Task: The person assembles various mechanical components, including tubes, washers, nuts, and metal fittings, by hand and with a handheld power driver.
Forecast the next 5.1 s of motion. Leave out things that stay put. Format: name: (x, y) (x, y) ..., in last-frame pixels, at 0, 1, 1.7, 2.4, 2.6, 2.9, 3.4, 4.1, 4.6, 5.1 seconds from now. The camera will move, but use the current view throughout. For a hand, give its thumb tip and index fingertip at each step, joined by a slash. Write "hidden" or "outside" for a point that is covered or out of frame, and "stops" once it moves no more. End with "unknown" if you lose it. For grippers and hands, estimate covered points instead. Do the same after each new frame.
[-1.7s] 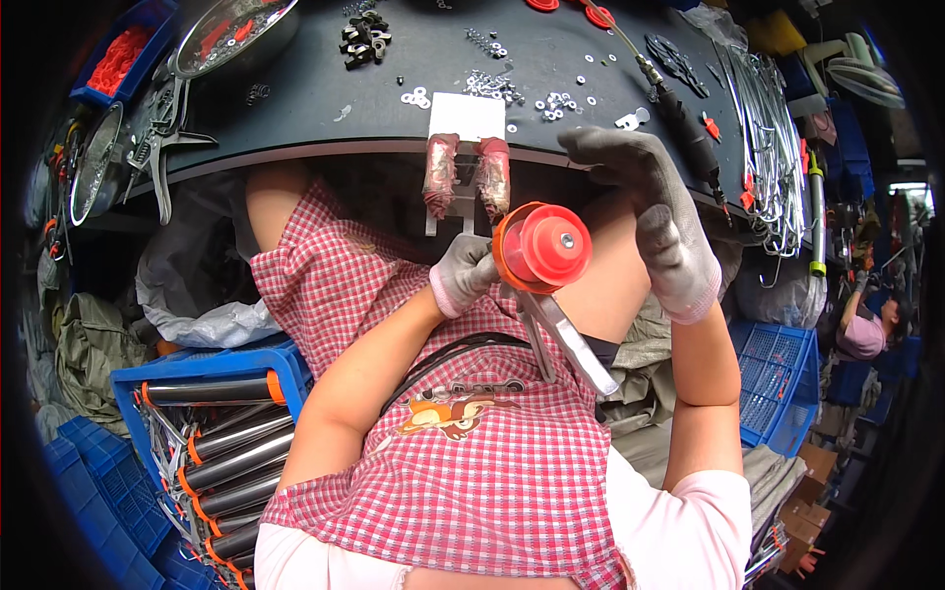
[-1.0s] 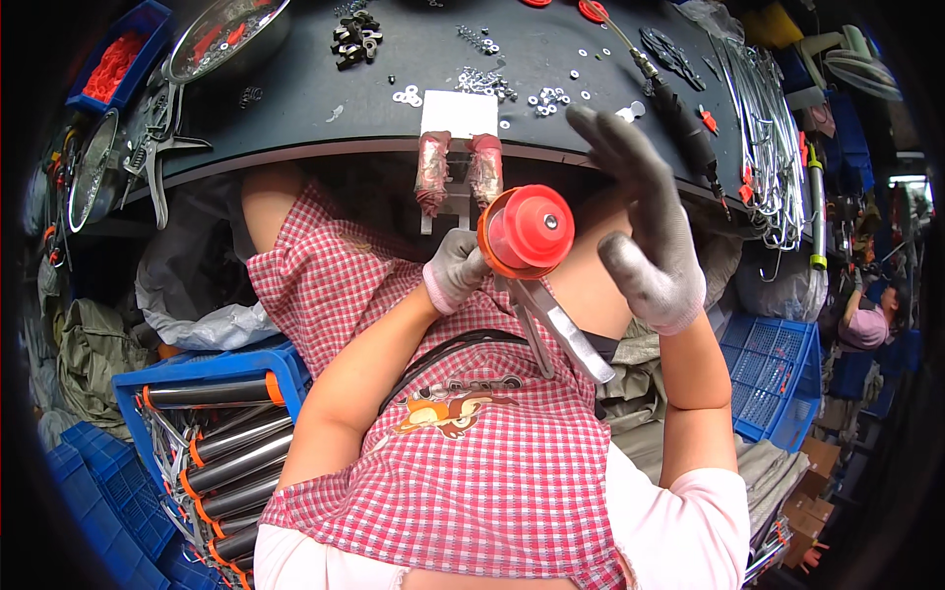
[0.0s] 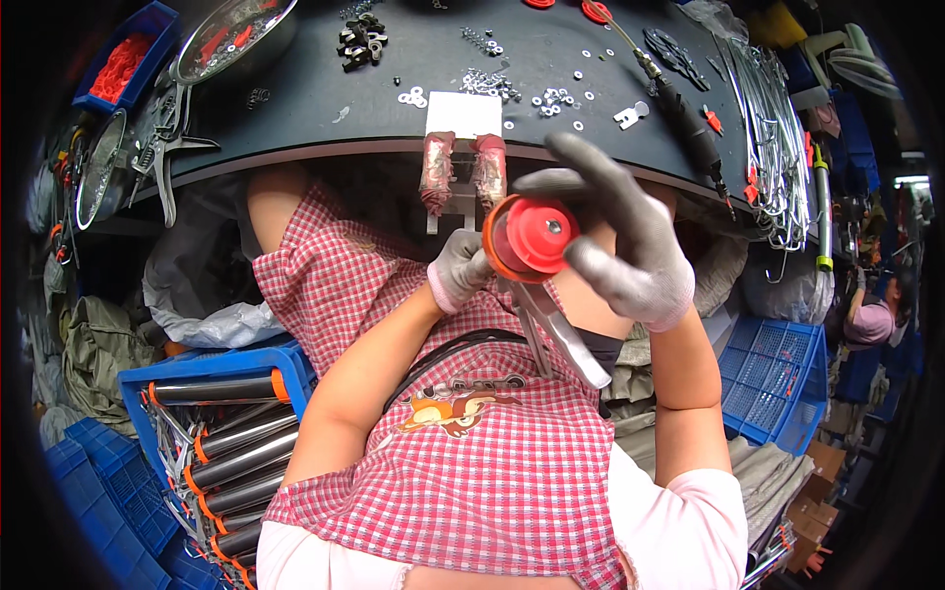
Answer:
caulking gun frame with orange collar and rod: (512, 268) (514, 260) (521, 234) (533, 239) (515, 226) (480, 184) (467, 185) (474, 158) stops
red plastic plunger disc: (543, 232) (551, 225) hidden hidden hidden (620, 106) (620, 106) (620, 106) (616, 106) (602, 131)
left hand: (515, 251)/(521, 239) (509, 242)/(520, 257) (498, 237)/(516, 243) (512, 247)/(521, 260) (499, 238)/(514, 236) (474, 188)/(494, 187) (469, 218)/(470, 195) (392, 109)/(387, 101) (385, 109)/(388, 96) (387, 99)/(383, 88)
right hand: (577, 247)/(563, 148) (561, 264)/(541, 173) (591, 155)/(589, 115) (542, 71)/(543, 59) (536, 53)/(539, 36) (497, 169)/(480, 146) (480, 164)/(476, 145) (543, 139)/(552, 109) (608, 124)/(622, 95) (586, 155)/(611, 119)

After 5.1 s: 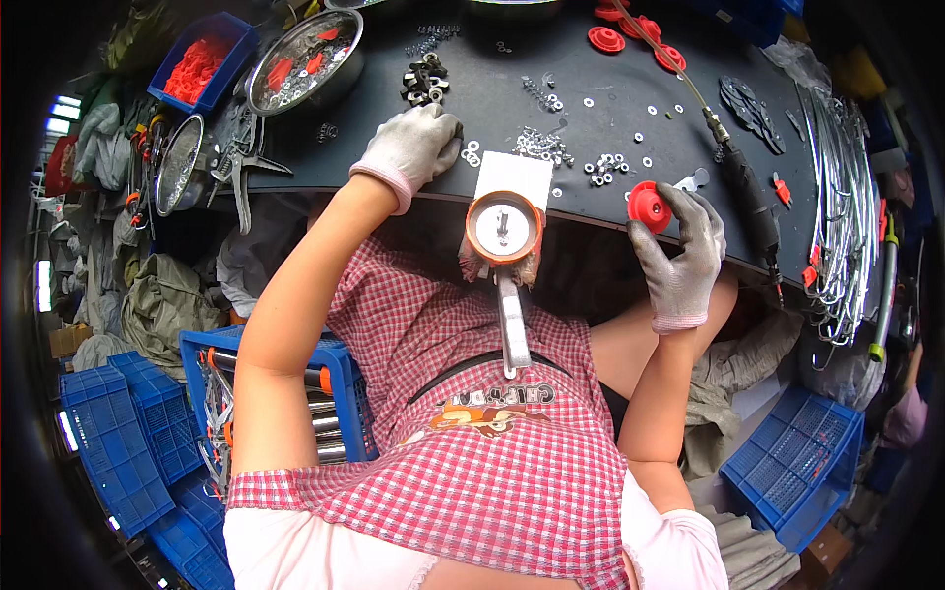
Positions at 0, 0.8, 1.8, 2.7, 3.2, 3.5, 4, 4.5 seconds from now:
caulking gun frame with orange collar and rod: (503, 236) (503, 236) (503, 267) (500, 262) (504, 241) (500, 245) (503, 229) (502, 246)
red plastic plunger disc: (648, 208) (570, 182) (512, 229) (508, 226) (665, 92) (658, 88) (583, 116) (580, 104)
left hand: (452, 144)/(450, 132) (487, 247)/(497, 221) (540, 278)/(477, 163) (530, 273)/(498, 185) (511, 238)/(478, 153) (499, 245)/(468, 171) (524, 261)/(480, 155) (485, 278)/(453, 201)
right hand: (634, 226)/(664, 191) (568, 217)/(583, 158) (554, 219)/(560, 171) (547, 213)/(544, 200) (669, 110)/(674, 103) (673, 110)/(676, 106) (601, 130)/(598, 148) (668, 63)/(685, 54)

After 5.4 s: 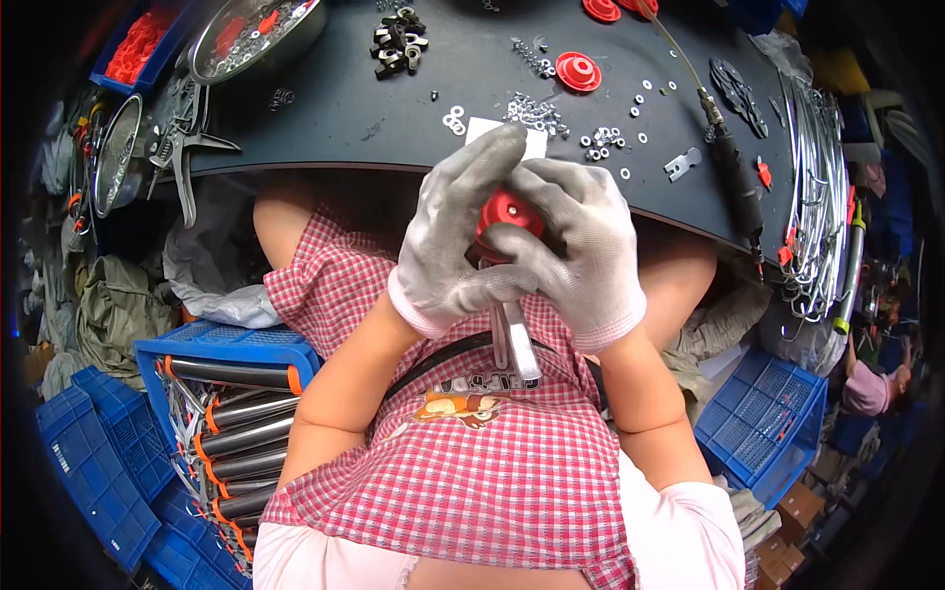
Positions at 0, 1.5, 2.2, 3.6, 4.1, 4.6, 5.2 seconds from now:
caulking gun frame with orange collar and rod: (501, 263) (499, 253) (505, 250) (504, 241) (498, 241) (516, 352) (814, 452)
red plastic plunger disc: (511, 215) (503, 214) (511, 211) (512, 210) (512, 212) (570, 379) hidden
left hand: (537, 290)/(502, 140) (553, 259)/(514, 180) (554, 261)/(494, 137) (555, 245)/(441, 129) (557, 242)/(439, 131) (368, 232)/(334, 141) (351, 389)/(339, 397)
right hand: (501, 236)/(511, 176) (550, 229)/(547, 209) (543, 212)/(551, 172) (544, 205)/(529, 122) (543, 213)/(531, 132) (574, 331)/(535, 313) (822, 389)/(828, 362)

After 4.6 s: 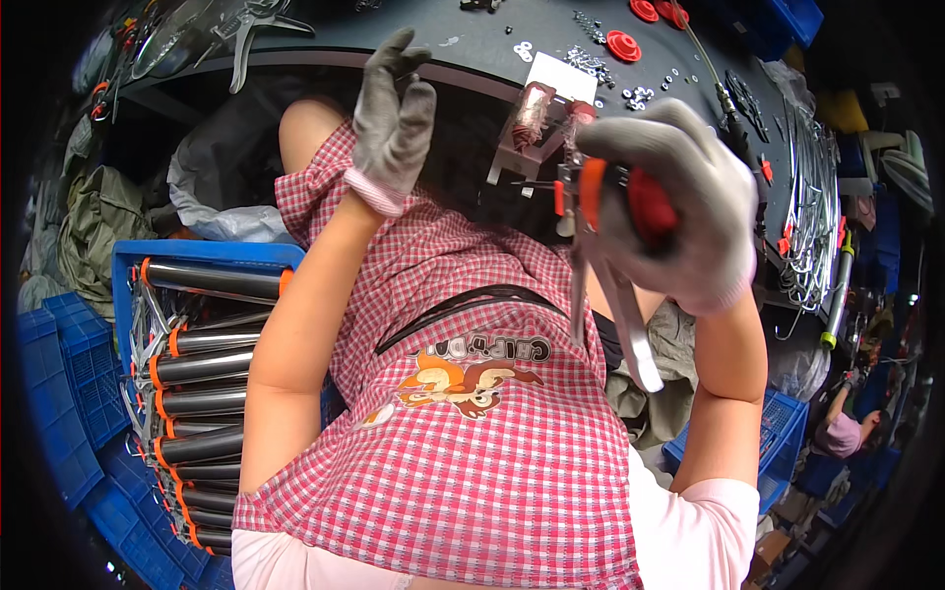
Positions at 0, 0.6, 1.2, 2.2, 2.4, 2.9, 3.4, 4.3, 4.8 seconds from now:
caulking gun frame with orange collar and rod: (585, 196) (849, 359) (814, 338) (815, 410) (810, 345) (839, 293) (830, 254) (709, 296) (728, 298)
red plastic plunger disc: (650, 204) hidden hidden (828, 434) (843, 393) (859, 308) (865, 260) (851, 358) (829, 357)
left hand: (439, 95)/(415, 34) (403, 192)/(382, 204) (264, 154)/(261, 150) (413, 108)/(405, 132) (327, 120)/(330, 102) (495, 224)/(479, 240) (503, 268)/(485, 260) (458, 191)/(464, 215) (509, 202)/(509, 220)
right hand: (638, 186)/(617, 138) (831, 346)/(832, 327) (817, 325)/(786, 303) (812, 462)/(834, 386) (795, 332)/(789, 317) (831, 349)/(840, 355) (765, 259)/(807, 269) (868, 380)/(864, 328) (844, 371)/(845, 342)

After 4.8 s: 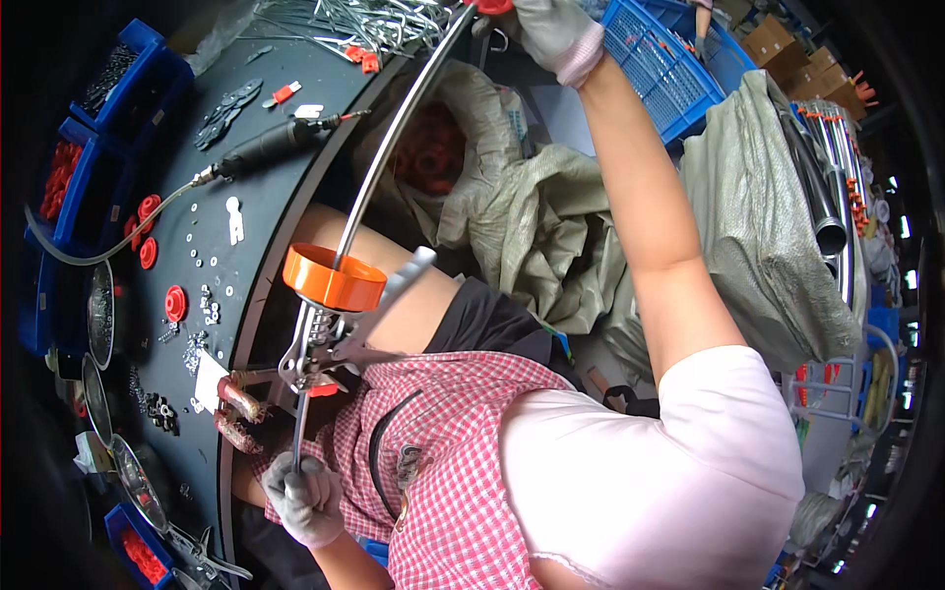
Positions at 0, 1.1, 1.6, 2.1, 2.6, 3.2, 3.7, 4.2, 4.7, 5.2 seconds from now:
caulking gun frame with orange collar and rod: (329, 298) (330, 260) (326, 285) (257, 308) (287, 373) (235, 334) (283, 326) (251, 554) (283, 516) (296, 513)
red plastic plunger disc: (492, 6) outside outside hidden hidden hidden hidden hidden hidden hidden
shiny steel tube: hidden hidden outside (295, 87) (369, 173) (422, 180) (438, 157) (155, 299) (300, 303) (337, 348)
orange threaded end cap: hidden hidden hidden hidden hidden hidden hidden hidden (437, 166) (413, 186)
left hand: (286, 477)/(305, 464) (263, 442)/(292, 428) (275, 475)/(301, 456) (251, 454)/(266, 447) (218, 437)/(264, 448) (238, 363)/(140, 339) (328, 336)/(210, 219) (261, 525)/(201, 526) (303, 502)/(245, 487) (320, 501)/(265, 482)
right hand: outside (831, 178)/(822, 178) outside (287, 247)/(225, 173) (364, 360)/(233, 243) (325, 288)/(283, 190) (304, 325)/(278, 256) (440, 174)/(443, 163) (454, 144)/(434, 157) (410, 163)/(386, 175)

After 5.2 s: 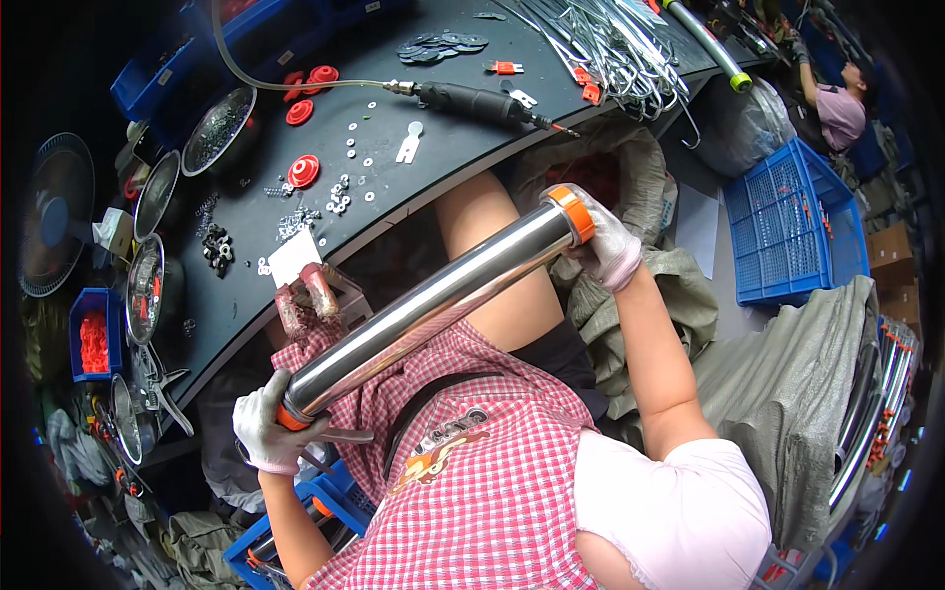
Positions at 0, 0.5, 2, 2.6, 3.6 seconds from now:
caulking gun frame with orange collar and rod: (292, 416) (268, 424) (262, 425) (262, 418) (262, 445)
shiny steel tube: (436, 305) (414, 303) (458, 353) (437, 335) (343, 376)
orange threaded end cap: (571, 214) (568, 197) (648, 278) (602, 250) (500, 321)
left hand: (319, 419)/(285, 374) (298, 427)/(260, 385) (285, 451)/(288, 399) (287, 440)/(285, 392) (309, 471)/(270, 415)
right hand: (581, 194)/(554, 190) (575, 244)/(536, 172) (623, 314)/(581, 248) (609, 298)/(578, 236) (521, 134)/(476, 141)

